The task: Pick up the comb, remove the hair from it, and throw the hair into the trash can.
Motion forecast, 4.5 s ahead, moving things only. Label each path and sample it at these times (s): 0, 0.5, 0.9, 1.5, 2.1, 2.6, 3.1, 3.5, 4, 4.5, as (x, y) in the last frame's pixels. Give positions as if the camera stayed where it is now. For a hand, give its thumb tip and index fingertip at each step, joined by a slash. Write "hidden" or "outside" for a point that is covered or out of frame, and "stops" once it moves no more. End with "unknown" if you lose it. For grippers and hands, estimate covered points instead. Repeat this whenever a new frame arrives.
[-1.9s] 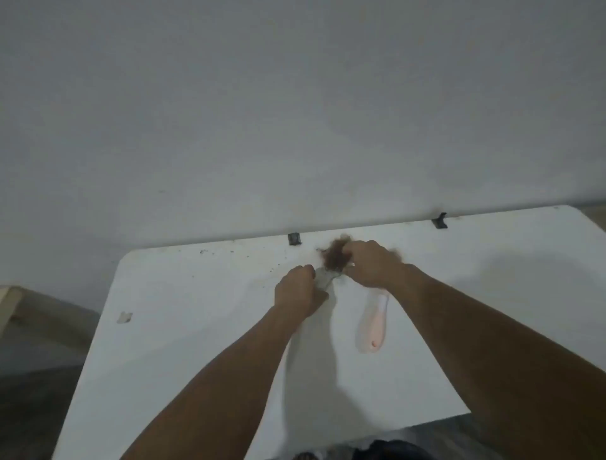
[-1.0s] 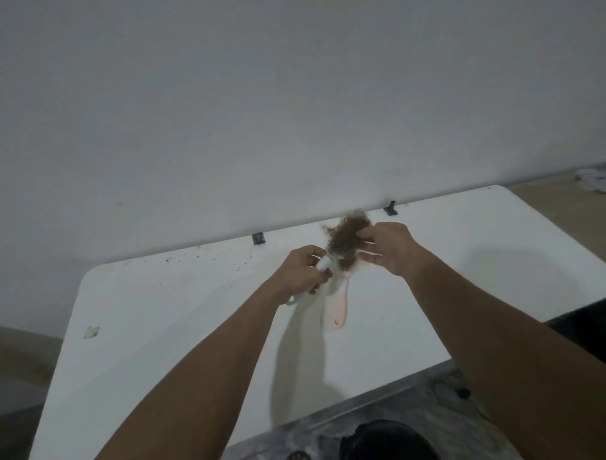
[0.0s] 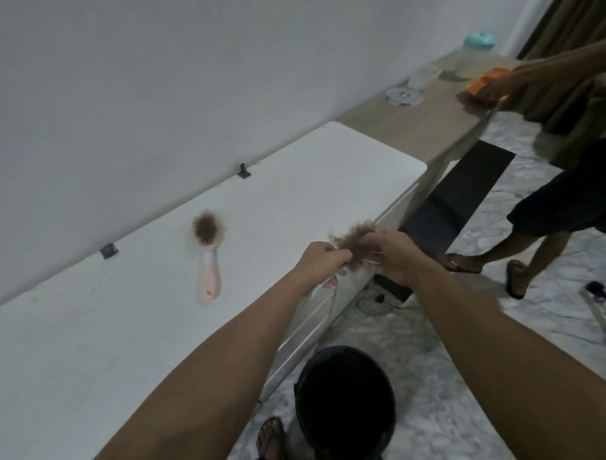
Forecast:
pale mint-green hairbrush: (339, 266) (358, 317) (343, 361) (331, 383) (327, 371) (331, 370) (332, 367) (334, 368) (333, 365) (331, 359)
clump of brown hair: (359, 245) (376, 302) (362, 346) (349, 384) (349, 379) (354, 374) (354, 372) (355, 372) (357, 370) (353, 363)
left hand: (346, 260)/(345, 270) (362, 310)/(364, 318) (351, 353)/(352, 359) (346, 375)/(337, 389) (344, 375)/(335, 383) (349, 369)/(340, 373) (346, 365)/(337, 370) (349, 364)/(343, 370) (350, 364)/(342, 365) (344, 357)/(340, 356)
right hand: (358, 244)/(355, 236) (377, 305)/(374, 292) (368, 345)/(364, 338) (356, 379)/(356, 370) (355, 377)/(349, 367) (364, 369)/(363, 362) (372, 367)/(368, 363) (358, 373)/(353, 359) (372, 375)/(366, 366) (375, 366)/(367, 360)

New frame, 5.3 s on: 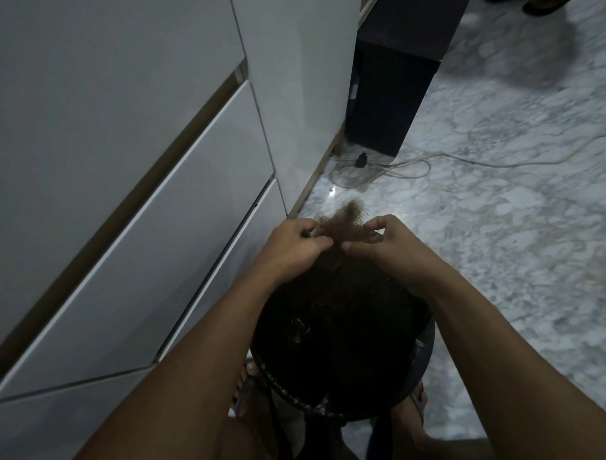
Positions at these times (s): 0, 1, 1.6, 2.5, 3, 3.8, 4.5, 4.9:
pale mint-green hairbrush: (309, 245) (315, 235) (304, 231) (312, 240) (304, 236) (302, 241) (304, 248) (304, 247)
clump of brown hair: (342, 230) (344, 230) (335, 236) (347, 240) (346, 239) (341, 247) (343, 253) (346, 252)
left hand: (338, 239)/(331, 234) (339, 220)/(332, 231) (325, 212)/(324, 223) (335, 234)/(331, 242) (328, 225)/(323, 240) (327, 230)/(318, 249) (331, 236)/(317, 261) (332, 233)/(314, 259)
right hand: (343, 246)/(360, 230) (344, 244)/(342, 249) (343, 264)/(339, 259) (348, 237)/(354, 204) (372, 222)/(370, 216) (353, 248)/(355, 209) (372, 235)/(360, 209) (375, 223)/(365, 214)

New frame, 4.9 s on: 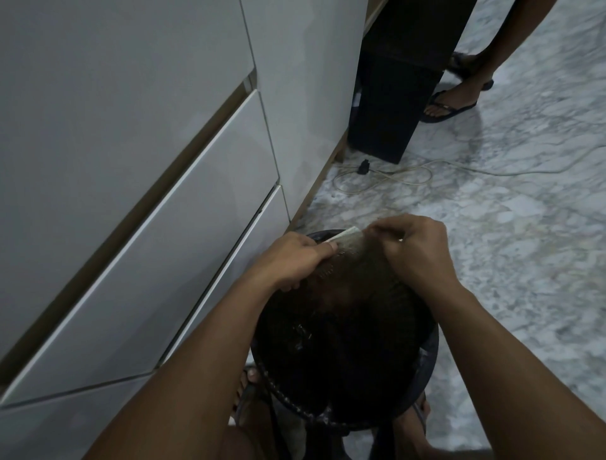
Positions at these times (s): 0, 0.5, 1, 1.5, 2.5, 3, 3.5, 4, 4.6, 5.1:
pale mint-green hairbrush: (309, 254) (309, 254) (301, 247) (311, 239) (316, 235) (290, 223) (317, 236) (303, 233) (315, 234) (286, 219)
clump of brown hair: (351, 260) (347, 264) (347, 256) (347, 250) (348, 248) (332, 247) (340, 254) (341, 251) (341, 254) (324, 245)
left hand: (337, 241)/(319, 267) (339, 240)/(326, 263) (325, 238)/(317, 255) (337, 228)/(333, 241) (338, 223)/(334, 243) (308, 203)/(304, 232) (335, 230)/(335, 243) (321, 217)/(319, 236) (334, 219)/(337, 226) (298, 198)/(301, 215)
right hand: (380, 231)/(370, 223) (351, 242)/(349, 220) (404, 215)/(400, 210) (357, 240)/(361, 218) (347, 251)/(358, 211) (365, 253)/(359, 270) (347, 248)/(350, 262) (378, 251)/(383, 261) (345, 274)/(329, 251) (340, 257)/(344, 284)

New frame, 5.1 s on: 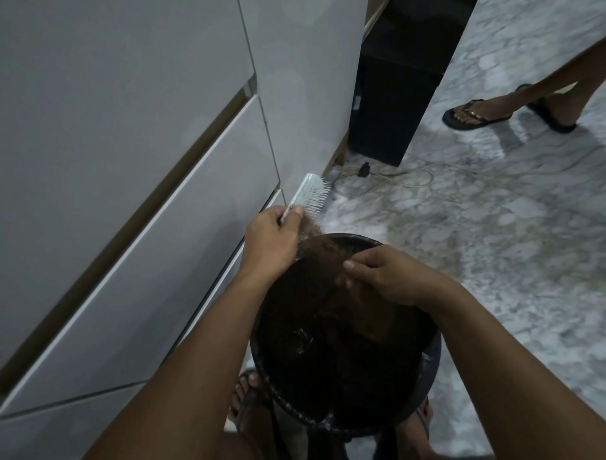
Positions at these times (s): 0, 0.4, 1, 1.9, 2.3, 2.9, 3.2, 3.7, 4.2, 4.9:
pale mint-green hairbrush: (287, 223) (294, 227) (313, 232) (315, 238) (305, 232) (313, 235) (301, 227) (319, 235) (281, 218) (309, 234)
clump of brown hair: (325, 249) (336, 255) (335, 257) (338, 255) (339, 256) (339, 254) (336, 254) (340, 257) (346, 255) (336, 267)
left hand: (298, 202)/(302, 219) (307, 206)/(311, 218) (326, 217)/(327, 220) (334, 222)/(331, 224) (319, 212)/(317, 217) (336, 228)/(328, 220) (320, 217)/(316, 214) (336, 219)/(339, 221) (298, 202)/(296, 210) (324, 212)/(324, 234)
right hand: (341, 261)/(346, 288) (369, 282)/(380, 296) (336, 265)/(334, 276) (341, 252)/(340, 253) (360, 259)/(363, 262) (347, 249)/(350, 268) (349, 252)/(356, 276) (333, 264)/(337, 270) (371, 287)/(373, 288) (343, 265)/(346, 275)

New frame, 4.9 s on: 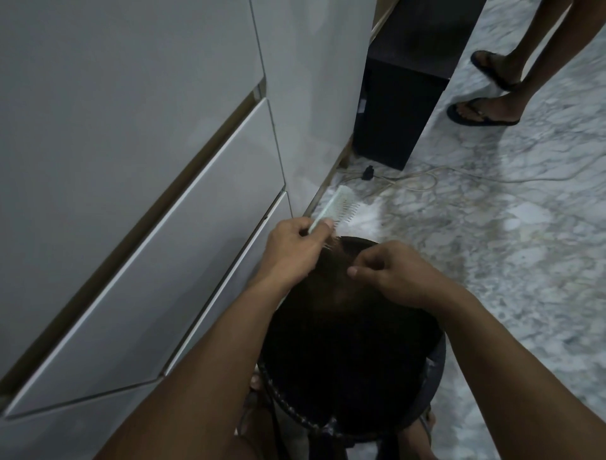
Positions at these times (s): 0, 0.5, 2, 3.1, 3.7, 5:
pale mint-green hairbrush: (313, 237) (329, 251) (318, 248) (335, 246) (331, 246) (338, 253)
clump of brown hair: (341, 270) (349, 249) (353, 274) (366, 279) (374, 289) hidden
left hand: (329, 215)/(329, 237) (333, 228)/(339, 237) (314, 242)/(329, 240) (330, 235)/(337, 224) (325, 231)/(329, 226) (337, 244)/(345, 243)
right hand: (348, 269)/(350, 279) (344, 260)/(357, 248) (360, 253)/(352, 250) (359, 252)/(346, 230) (368, 242)/(369, 263) (350, 241)/(385, 209)

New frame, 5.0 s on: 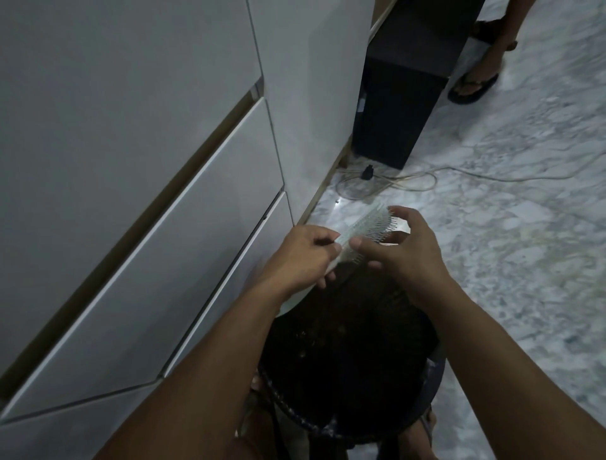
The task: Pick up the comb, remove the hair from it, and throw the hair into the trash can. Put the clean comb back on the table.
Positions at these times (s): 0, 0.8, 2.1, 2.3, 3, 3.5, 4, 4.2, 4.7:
pale mint-green hairbrush: (338, 253) (325, 272) hidden hidden hidden hidden hidden hidden hidden
left hand: (337, 244)/(345, 243) (331, 257)/(340, 254) unknown
right hand: (350, 241)/(385, 209) (387, 224)/(378, 239) unknown

